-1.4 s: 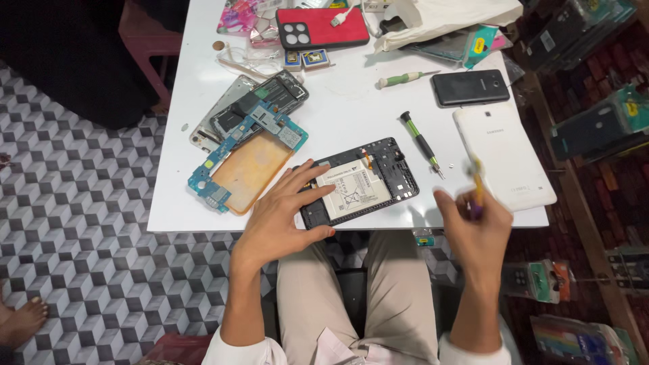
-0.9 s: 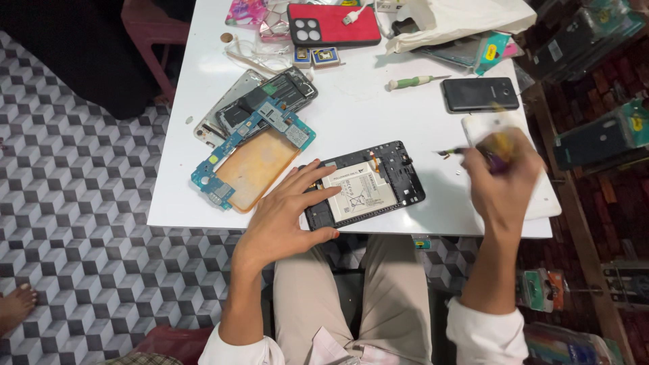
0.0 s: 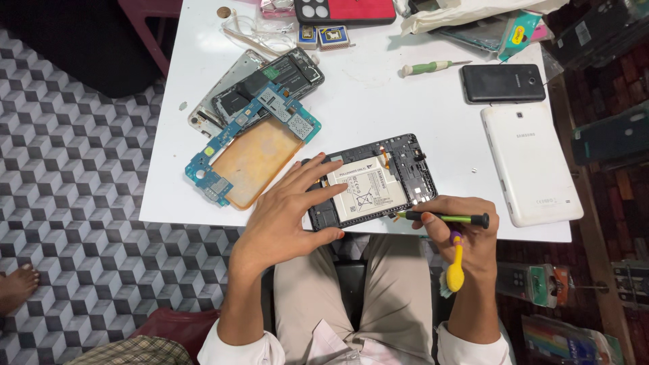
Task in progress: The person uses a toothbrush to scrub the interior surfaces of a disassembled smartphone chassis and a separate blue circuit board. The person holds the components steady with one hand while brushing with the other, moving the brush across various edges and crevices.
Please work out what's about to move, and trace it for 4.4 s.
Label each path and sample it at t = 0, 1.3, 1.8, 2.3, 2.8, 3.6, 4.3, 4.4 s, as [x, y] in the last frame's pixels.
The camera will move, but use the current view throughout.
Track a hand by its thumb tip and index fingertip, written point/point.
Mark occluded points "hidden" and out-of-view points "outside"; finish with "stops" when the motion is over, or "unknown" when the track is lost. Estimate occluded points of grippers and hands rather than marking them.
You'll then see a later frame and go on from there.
yellow and purple toothbrush: [457, 255] [496, 125] [506, 140] [484, 168] [503, 175] [424, 238] [409, 240] [412, 241]
green and black screwdriver: [444, 218] [495, 151] [418, 140] stops
right hand: [425, 207]/[419, 206] [491, 142]/[510, 157] [504, 152]/[508, 155] [492, 181]/[491, 170] [498, 179]/[517, 167] [438, 261]/[432, 233] [421, 263]/[414, 237] [426, 266]/[418, 239]

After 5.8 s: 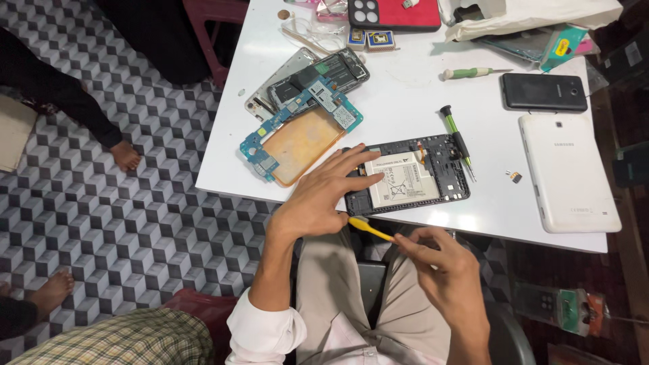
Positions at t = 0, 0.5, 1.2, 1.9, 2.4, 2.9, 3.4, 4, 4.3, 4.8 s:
yellow and purple toothbrush: [392, 239] [392, 236] [423, 282] [386, 242] [374, 219] [386, 235] [382, 224] [430, 225] [389, 207] [391, 207]
left hand: [338, 212]/[386, 177] [338, 212]/[383, 176] [337, 214]/[382, 176] [363, 226]/[384, 162] [360, 227]/[360, 138] [359, 225]/[359, 137] [359, 224]/[359, 137] [359, 228]/[361, 141] stops
right hand: [419, 255]/[405, 236] [412, 255]/[398, 234] [453, 318]/[459, 299] [472, 307]/[431, 259] [394, 251]/[386, 222] [393, 250]/[382, 228] [399, 248]/[392, 226] [410, 240]/[413, 230] [382, 225]/[378, 209] [380, 224]/[385, 220]

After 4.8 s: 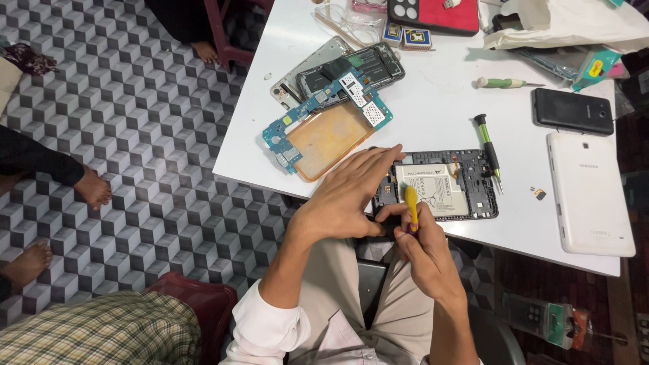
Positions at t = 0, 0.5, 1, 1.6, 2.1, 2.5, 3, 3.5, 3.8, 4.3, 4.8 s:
yellow and purple toothbrush: [414, 216] [424, 237] [406, 235] [407, 227] [414, 225] [405, 232] [408, 232] [405, 224] [400, 217] [402, 221] [468, 236]
left hand: [380, 229]/[398, 144] [385, 237]/[396, 144] [384, 235]/[396, 145] [382, 234]/[393, 143] [383, 233]/[394, 144] [384, 233]/[395, 144] [381, 234]/[393, 145] [381, 236]/[394, 147] [383, 237]/[394, 150] [383, 235]/[393, 144] [388, 242]/[395, 149]
right hand: [400, 232]/[406, 228] [434, 250]/[428, 242] [426, 265]/[412, 230] [414, 255]/[411, 224] [426, 248]/[422, 223] [420, 272]/[409, 229] [422, 269]/[410, 223] [420, 277]/[411, 230] [412, 266]/[405, 221] [409, 261]/[401, 215] [464, 256]/[457, 240]

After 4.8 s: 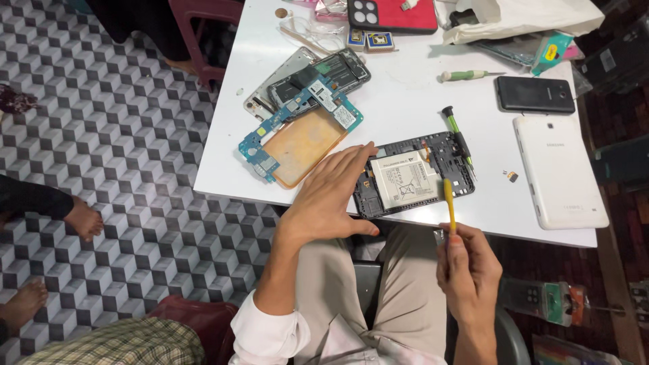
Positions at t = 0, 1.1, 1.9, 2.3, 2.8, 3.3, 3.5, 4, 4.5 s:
yellow and purple toothbrush: [452, 221] [406, 245] [447, 238] [475, 236] [448, 238] [417, 242] [476, 239] [462, 234] [439, 236]
left hand: [375, 235]/[370, 145] [373, 227]/[373, 146] [365, 223]/[377, 145] stops
right hand: [450, 240]/[443, 226] [424, 278]/[417, 242] [453, 270]/[448, 236] [482, 268]/[480, 237] [462, 270]/[456, 238] [434, 274]/[425, 240] [483, 272]/[482, 238] [470, 266]/[472, 235] [451, 264]/[447, 232]

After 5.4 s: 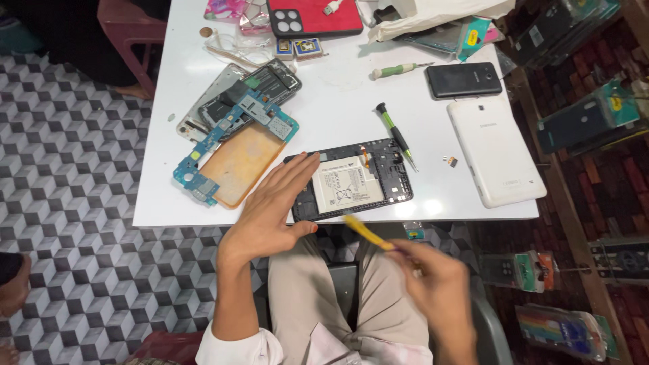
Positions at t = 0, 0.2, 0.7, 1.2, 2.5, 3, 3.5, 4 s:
yellow and purple toothbrush: [385, 245] [430, 235] [439, 210] [422, 222] [358, 240] [370, 239] [408, 233] [403, 226]
left hand: [313, 231]/[316, 157] [313, 230]/[318, 158] [314, 232]/[321, 163] [315, 232]/[321, 163] [310, 231]/[323, 167] stops
right hand: [392, 255]/[395, 235] [444, 247]/[448, 229] [452, 220]/[453, 204] [437, 232]/[436, 217] [379, 249]/[379, 237] [396, 247]/[391, 232] [424, 243]/[420, 229] [420, 237]/[414, 221]

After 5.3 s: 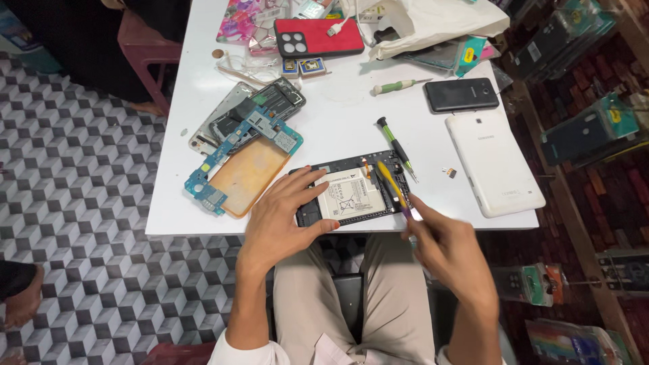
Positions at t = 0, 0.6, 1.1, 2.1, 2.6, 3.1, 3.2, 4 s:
yellow and purple toothbrush: [402, 199] [398, 193] [396, 198] [417, 200] [428, 224] [411, 242] [424, 235] [422, 219]
right hand: [414, 224]/[407, 201] [408, 222]/[405, 200] [409, 229]/[404, 203] [428, 230]/[427, 206] [435, 255]/[437, 229] [429, 275]/[428, 245] [433, 273]/[432, 244] [425, 246]/[428, 221]

